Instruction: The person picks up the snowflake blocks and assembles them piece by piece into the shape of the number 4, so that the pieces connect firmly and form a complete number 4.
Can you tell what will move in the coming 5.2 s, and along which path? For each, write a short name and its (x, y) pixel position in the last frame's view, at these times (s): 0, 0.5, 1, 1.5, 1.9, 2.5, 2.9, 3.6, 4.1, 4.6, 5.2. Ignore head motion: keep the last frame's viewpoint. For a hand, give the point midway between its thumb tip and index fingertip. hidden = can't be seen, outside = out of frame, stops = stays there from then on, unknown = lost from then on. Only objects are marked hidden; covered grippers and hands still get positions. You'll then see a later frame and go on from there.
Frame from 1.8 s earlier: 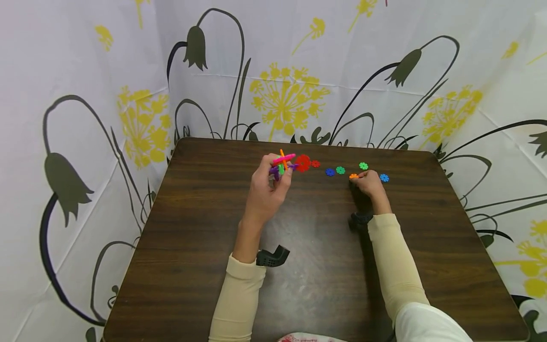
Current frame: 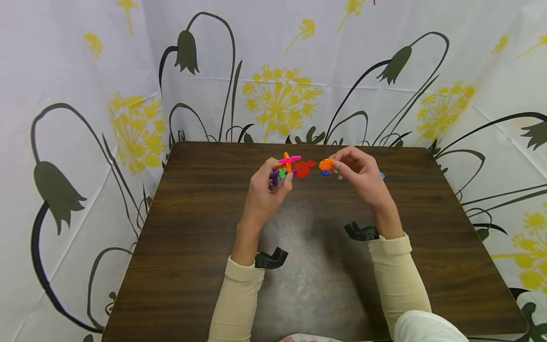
multicolored snowflake block assembly: (287, 168) (290, 169) (289, 168) (287, 165) (288, 165) (288, 166) (282, 166) (280, 166) (280, 166) (291, 166) (294, 157)
orange snowflake block: (327, 164) (318, 168) (313, 168) (313, 166) (310, 166) (314, 164) (310, 163) (307, 161) (307, 162) (314, 163) (316, 156)
yellow snowflake block: (360, 175) (360, 175) (360, 175) (360, 175) (360, 175) (360, 175) (360, 175) (361, 175) (361, 176) (357, 172) (356, 150)
right hand: (323, 164) (314, 165) (309, 166) (305, 166) (301, 167) (334, 154) (348, 170) (352, 175) (350, 179) (350, 172) (346, 152)

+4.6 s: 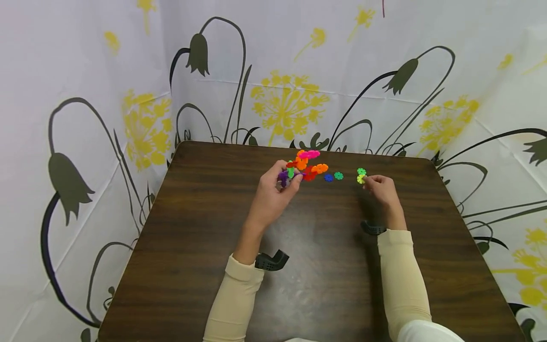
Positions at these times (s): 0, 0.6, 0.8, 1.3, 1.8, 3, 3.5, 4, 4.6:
multicolored snowflake block assembly: (297, 170) (300, 161) (305, 160) (308, 158) (309, 160) (308, 162) (301, 159) (303, 159) (297, 159)
orange snowflake block: (320, 168) (322, 161) (327, 159) (331, 156) (331, 160) (323, 166) (320, 164) (321, 164) (319, 159)
yellow snowflake block: (361, 179) (368, 157) (375, 154) (376, 156) (371, 157) (348, 160) (346, 159) (346, 158) (347, 152)
left hand: (287, 178) (290, 171) (295, 169) (298, 166) (297, 169) (293, 171) (292, 167) (292, 170) (292, 165)
right hand: (353, 179) (352, 158) (354, 156) (347, 158) (342, 161) (323, 166) (318, 165) (319, 164) (338, 162)

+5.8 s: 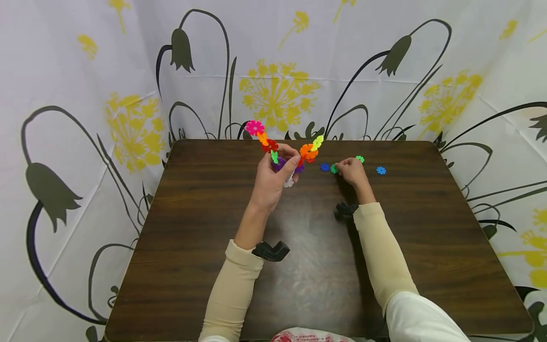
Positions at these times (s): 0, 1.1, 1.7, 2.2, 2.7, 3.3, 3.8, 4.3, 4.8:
orange snowflake block: (309, 152) (312, 157) (311, 156) (317, 162) (313, 164) (315, 167) (317, 165) (312, 167) (302, 158)
yellow snowflake block: (317, 143) (322, 152) (322, 150) (327, 155) (321, 157) (323, 160) (328, 158) (320, 160) (309, 151)
dark green snowflake block: (334, 169) (337, 142) (334, 144) (336, 147) (329, 148) (329, 151) (337, 150) (328, 150) (317, 140)
left hand: (287, 156) (286, 159) (287, 158) (296, 158) (295, 162) (297, 165) (296, 160) (297, 163) (284, 159)
right hand: (325, 167) (332, 141) (330, 142) (330, 142) (321, 144) (321, 148) (326, 147) (317, 148) (330, 143)

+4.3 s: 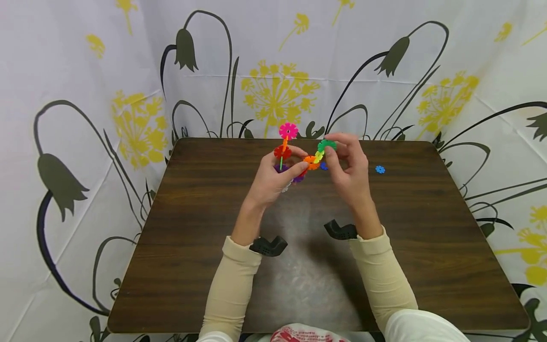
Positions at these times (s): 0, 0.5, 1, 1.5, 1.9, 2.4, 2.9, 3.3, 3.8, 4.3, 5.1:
multicolored snowflake block assembly: (290, 162) (280, 157) (278, 155) (278, 153) (278, 152) (277, 152) (276, 152) (277, 151) (278, 151) (280, 151) (280, 155)
orange snowflake block: (311, 162) (301, 154) (299, 152) (298, 147) stops
yellow snowflake block: (319, 156) (308, 147) (308, 145) (305, 141) stops
dark green snowflake block: (327, 146) (316, 137) (317, 136) (313, 129) (312, 128) stops
dark blue snowflake block: (324, 166) (324, 166) (324, 166) (324, 164) (324, 165) (330, 161) (328, 159) (328, 154) (327, 148) (320, 148) (314, 152)
left hand: (296, 159) (284, 155) (281, 152) (280, 150) (279, 148) (280, 147) (278, 146) (279, 146) (279, 142) (280, 145) (280, 148)
right hand: (316, 144) (329, 141) (316, 160) (315, 164) (315, 167) (320, 162) (319, 161) (320, 157) (319, 153) (310, 156) (303, 161)

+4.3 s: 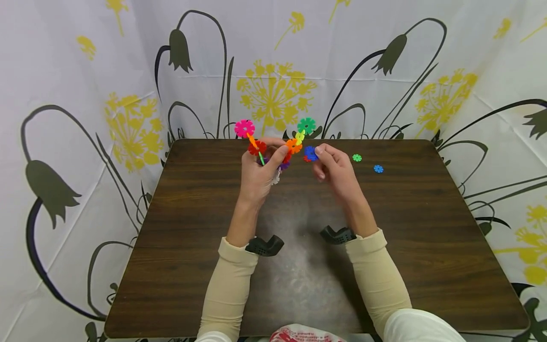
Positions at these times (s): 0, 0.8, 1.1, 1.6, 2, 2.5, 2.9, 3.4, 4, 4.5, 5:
multicolored snowflake block assembly: (275, 153) (275, 157) (273, 157) (274, 160) (277, 161) (270, 160) (268, 159) (248, 160) (251, 160) (251, 159) (243, 159)
orange snowflake block: (294, 145) (293, 149) (291, 149) (291, 153) (294, 155) (286, 152) (284, 151) (266, 152) (268, 151) (268, 150) (258, 149)
yellow snowflake block: (300, 137) (299, 141) (296, 142) (298, 146) (302, 148) (292, 144) (290, 143) (271, 144) (273, 143) (274, 142) (262, 141)
dark green snowflake block: (306, 125) (304, 129) (301, 130) (303, 135) (308, 136) (298, 133) (295, 133) (276, 132) (277, 131) (277, 131) (264, 128)
dark blue snowflake block: (311, 153) (305, 156) (302, 157) (300, 161) (303, 161) (295, 157) (291, 157) (266, 158) (267, 158) (266, 157) (255, 154)
left hand: (276, 147) (276, 150) (273, 152) (275, 156) (279, 158) (270, 155) (268, 155) (250, 155) (251, 153) (250, 155) (240, 153)
right hand: (306, 157) (299, 163) (297, 163) (296, 166) (296, 162) (305, 169) (319, 165) (342, 157) (344, 163) stops

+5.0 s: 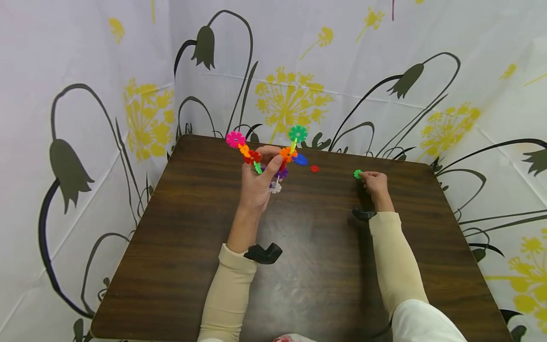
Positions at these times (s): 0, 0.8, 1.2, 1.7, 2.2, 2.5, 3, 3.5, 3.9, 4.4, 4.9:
light green snowflake block: (358, 174) (335, 158) (325, 165) (324, 164) (320, 167) (321, 168) (323, 167) (318, 168) (312, 165) (313, 165) (312, 170)
right hand: (347, 174) (326, 160) (314, 167) (311, 167) (305, 170) (303, 172) (304, 173) (300, 178) (314, 190) (352, 189) (373, 186)

